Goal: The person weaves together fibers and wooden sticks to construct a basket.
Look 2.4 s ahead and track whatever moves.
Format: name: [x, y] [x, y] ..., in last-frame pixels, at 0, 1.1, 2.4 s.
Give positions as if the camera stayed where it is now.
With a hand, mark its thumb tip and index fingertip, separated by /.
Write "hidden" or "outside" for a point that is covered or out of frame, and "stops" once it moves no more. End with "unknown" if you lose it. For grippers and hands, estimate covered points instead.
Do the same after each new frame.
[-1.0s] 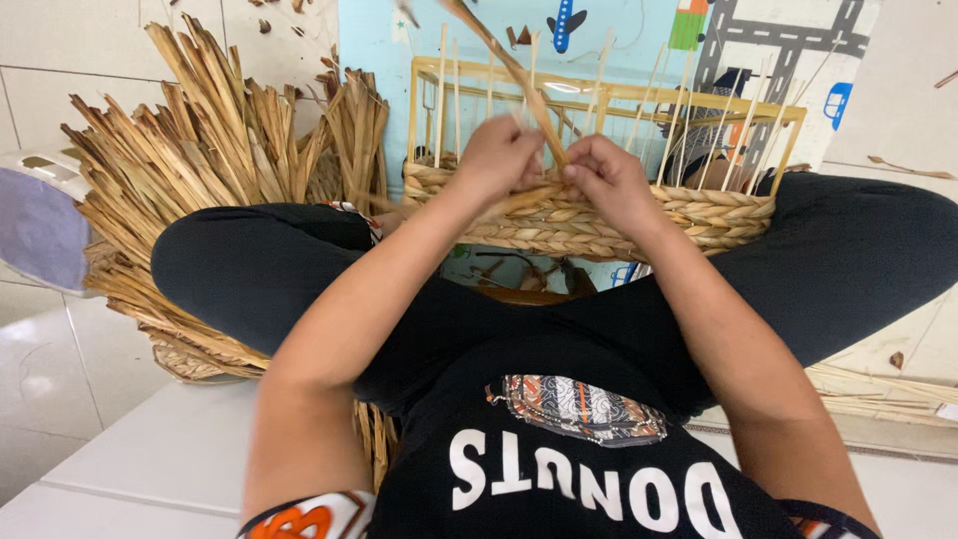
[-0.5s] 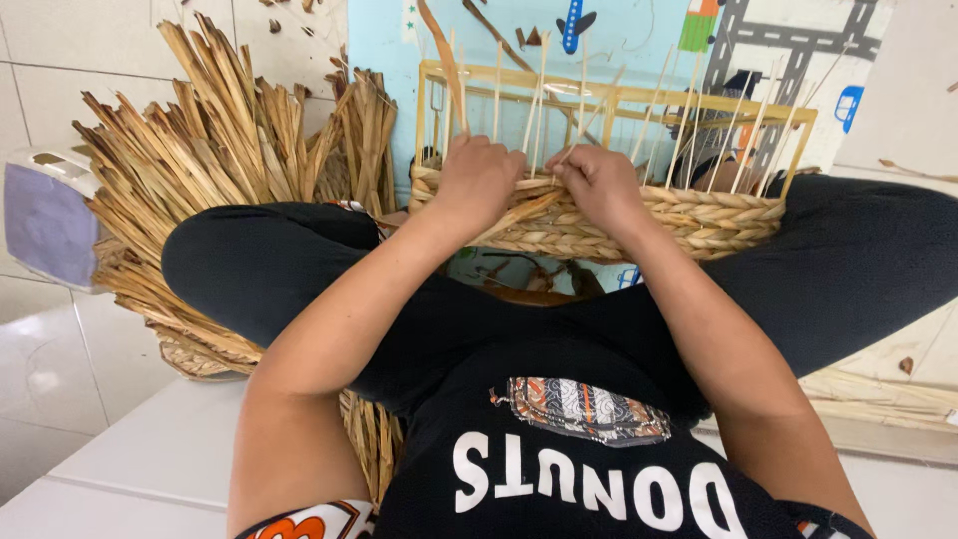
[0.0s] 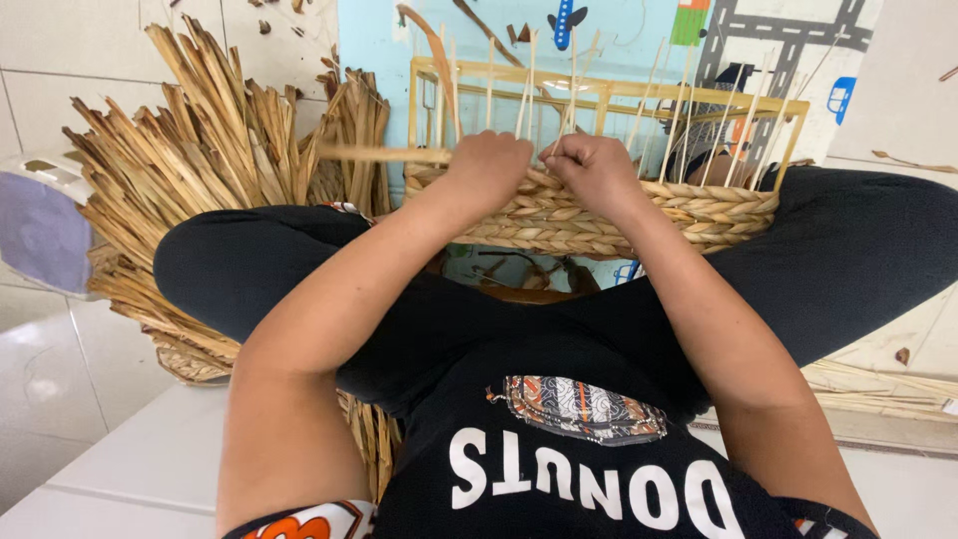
dried fiber strand: [445, 78] [459, 106] [449, 160]
dried fiber strand: [401, 154] [496, 275] [385, 206]
left hand: [507, 177]/[512, 165] [475, 323]/[497, 282] [544, 172]/[524, 108]
right hand: [550, 159]/[552, 163] [530, 170]/[545, 167] [545, 198]/[547, 182]

